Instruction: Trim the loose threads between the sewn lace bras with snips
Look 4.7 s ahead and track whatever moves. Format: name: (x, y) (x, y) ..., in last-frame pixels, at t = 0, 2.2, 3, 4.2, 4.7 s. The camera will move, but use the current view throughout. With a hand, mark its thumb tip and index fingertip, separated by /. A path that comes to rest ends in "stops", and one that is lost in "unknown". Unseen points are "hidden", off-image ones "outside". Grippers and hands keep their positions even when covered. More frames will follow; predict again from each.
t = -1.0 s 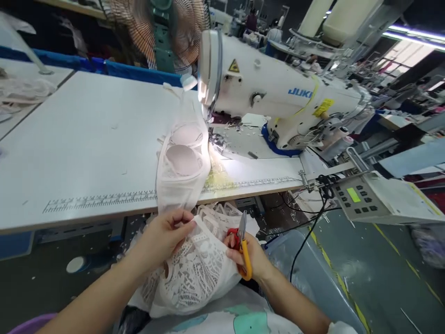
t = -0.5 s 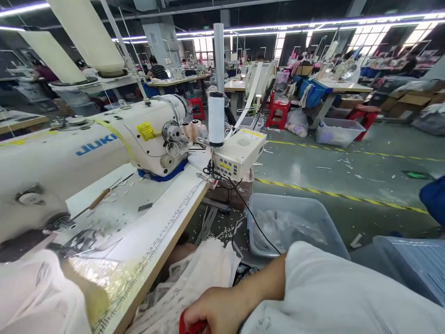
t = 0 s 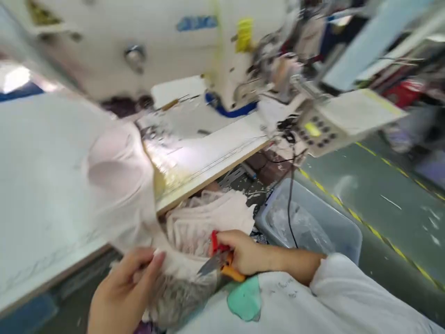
red and orange handled scissors: (221, 259) (222, 251) (219, 242) (227, 251) (227, 248)
white lace bra: (182, 283) (182, 277) (185, 271) (188, 278) (190, 277)
right hand: (216, 277)/(213, 265) (211, 263)/(217, 249) (204, 264)/(211, 245) (221, 283)/(233, 247) (217, 282)/(234, 248)

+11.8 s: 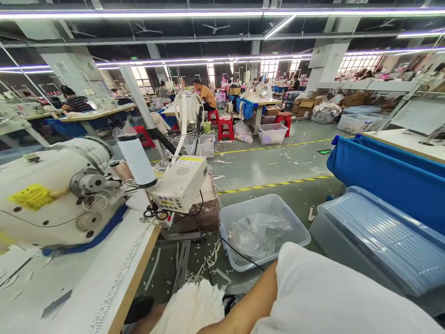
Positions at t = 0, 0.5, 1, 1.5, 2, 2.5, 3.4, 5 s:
red and orange handled scissors: hidden hidden outside outside outside outside outside (192, 322)

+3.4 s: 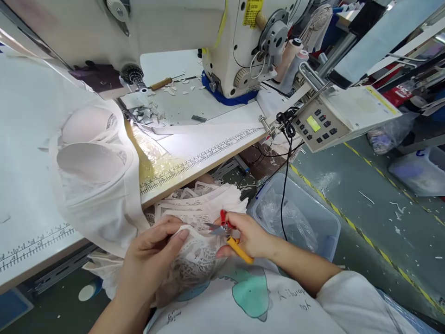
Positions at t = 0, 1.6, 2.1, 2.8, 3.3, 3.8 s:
red and orange handled scissors: (228, 235) (264, 211) (261, 230) (234, 216) (237, 210) (226, 216)
white lace bra: (195, 258) (187, 266) (135, 333) (135, 303) (145, 295) (181, 251)
right hand: (214, 257)/(223, 232) (245, 225)/(246, 213) (240, 238)/(244, 228) (212, 229)/(222, 220) (217, 220)/(225, 215) (206, 225)/(213, 217)

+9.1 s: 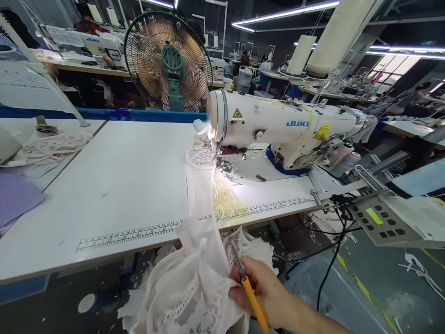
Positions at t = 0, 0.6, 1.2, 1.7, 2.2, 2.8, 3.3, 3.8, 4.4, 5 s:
red and orange handled scissors: (247, 286) (210, 326) (205, 304) (206, 295) (205, 313) (201, 332) outside (237, 282) (220, 283) (222, 269)
white lace bra: (191, 292) (182, 318) (174, 292) (180, 286) (178, 308) outside outside (206, 329) (220, 320) (234, 317)
white lace bra: (202, 162) (202, 162) (197, 175) (200, 172) (212, 183) (144, 209) (191, 193) stops
right hand: (229, 300)/(240, 287) outside outside/(206, 316) (212, 333)/(210, 312) outside/(207, 324) outside outside (240, 301)/(246, 292) (232, 294)/(230, 283) (232, 284)/(242, 271)

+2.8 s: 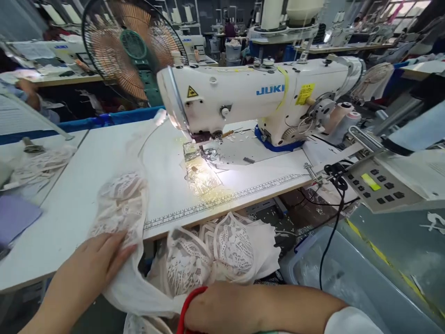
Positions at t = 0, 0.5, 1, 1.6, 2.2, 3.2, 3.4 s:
red and orange handled scissors: (188, 314) (203, 327) (217, 268) (201, 271) (199, 259) (248, 302) (253, 304)
white lace bra: (160, 325) (165, 333) (186, 312) (199, 304) (211, 301) (206, 302) (205, 300)
white lace bra: (122, 212) (175, 187) stops
left hand: (131, 247)/(128, 237) outside unknown
right hand: outside outside/(207, 331) (220, 284)/(225, 277) (213, 279)/(210, 270) (211, 270)/(220, 257) outside/(258, 316) outside/(265, 315)

